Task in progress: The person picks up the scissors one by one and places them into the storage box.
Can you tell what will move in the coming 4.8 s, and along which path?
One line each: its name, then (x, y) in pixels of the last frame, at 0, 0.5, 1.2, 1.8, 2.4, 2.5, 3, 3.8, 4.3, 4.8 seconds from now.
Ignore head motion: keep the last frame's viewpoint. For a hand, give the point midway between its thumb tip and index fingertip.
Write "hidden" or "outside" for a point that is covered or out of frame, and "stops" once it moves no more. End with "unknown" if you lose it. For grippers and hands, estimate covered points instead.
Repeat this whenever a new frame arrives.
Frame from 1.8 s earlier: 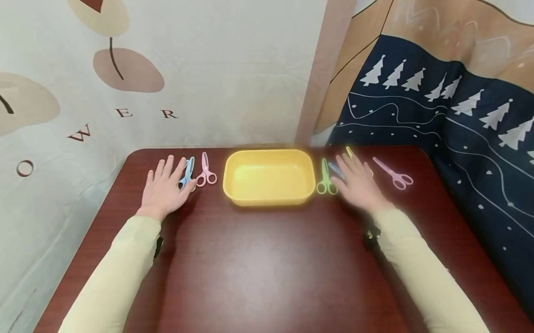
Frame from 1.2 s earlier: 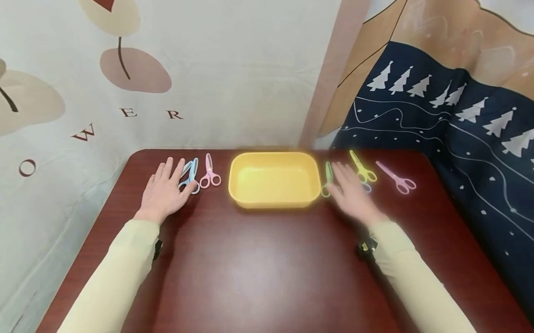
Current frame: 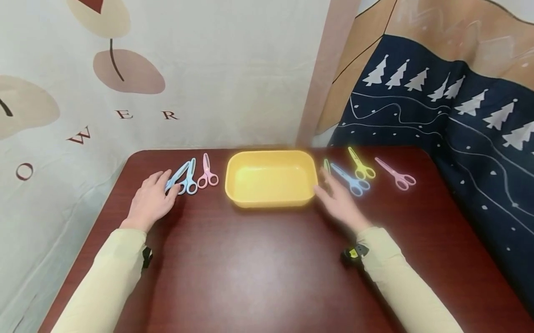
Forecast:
left hand: (165, 177) (165, 185) (165, 188) (162, 187) stops

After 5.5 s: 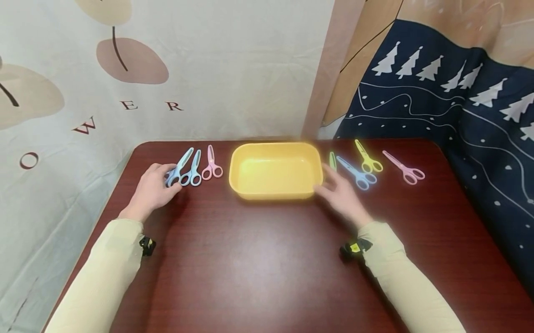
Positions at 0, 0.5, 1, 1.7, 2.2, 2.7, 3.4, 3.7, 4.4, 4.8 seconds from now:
blue safety scissors: (179, 166) (185, 163) (193, 160) (204, 156) (217, 154) (225, 153) (239, 153) (245, 151) (256, 152) (260, 153)
left hand: (168, 175) (174, 172) (180, 169) (191, 165) (204, 163) (211, 164) (224, 162) (230, 160) (240, 161) (245, 161)

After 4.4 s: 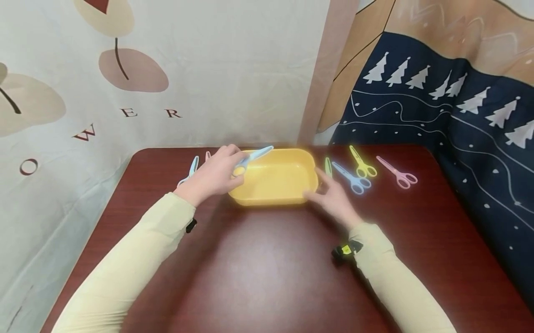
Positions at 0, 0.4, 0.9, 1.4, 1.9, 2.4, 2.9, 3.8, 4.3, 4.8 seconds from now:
blue safety scissors: (252, 156) (256, 157) (264, 161) (272, 165) (280, 168) (284, 170) (285, 172) (282, 176) stops
left hand: (237, 166) (242, 166) (250, 168) (258, 171) (264, 174) (272, 175) (271, 176) (271, 173) (269, 168) (260, 162)

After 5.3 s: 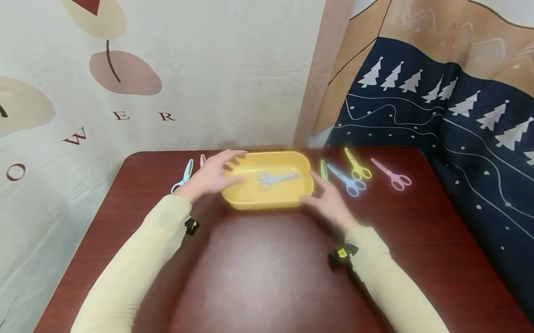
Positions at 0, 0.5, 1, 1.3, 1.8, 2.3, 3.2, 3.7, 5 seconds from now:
pink safety scissors: (203, 162) (203, 162) (203, 162) (203, 162) (203, 162) (203, 162) (203, 162) (203, 162) (202, 174)
left hand: (238, 166) (220, 163) (200, 165) (189, 168) (177, 173) (172, 178) (176, 184) (176, 183) (168, 177)

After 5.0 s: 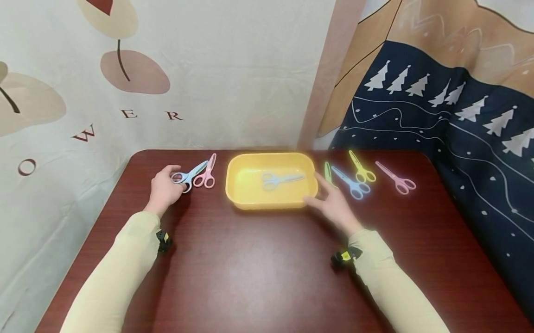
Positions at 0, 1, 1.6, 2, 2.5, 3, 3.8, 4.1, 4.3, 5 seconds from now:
light blue safety scissors: (190, 175) (188, 169) (196, 167) (201, 165) (206, 163) (213, 163) (223, 162) (228, 161) (231, 160) (245, 160)
left hand: (174, 175) (172, 169) (179, 166) (183, 164) (189, 162) (195, 162) (208, 160) (212, 159) (214, 158) (229, 158)

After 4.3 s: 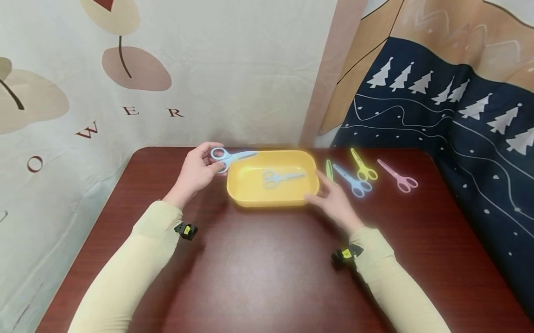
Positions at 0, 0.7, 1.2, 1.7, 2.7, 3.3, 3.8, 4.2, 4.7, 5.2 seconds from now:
light blue safety scissors: (232, 157) (246, 158) (254, 157) (262, 157) (274, 158) (276, 161) (277, 164) (278, 167) (277, 169) (275, 171)
left hand: (216, 156) (230, 156) (238, 155) (248, 153) (260, 153) (261, 156) (260, 160) (260, 163) (258, 166) (255, 167)

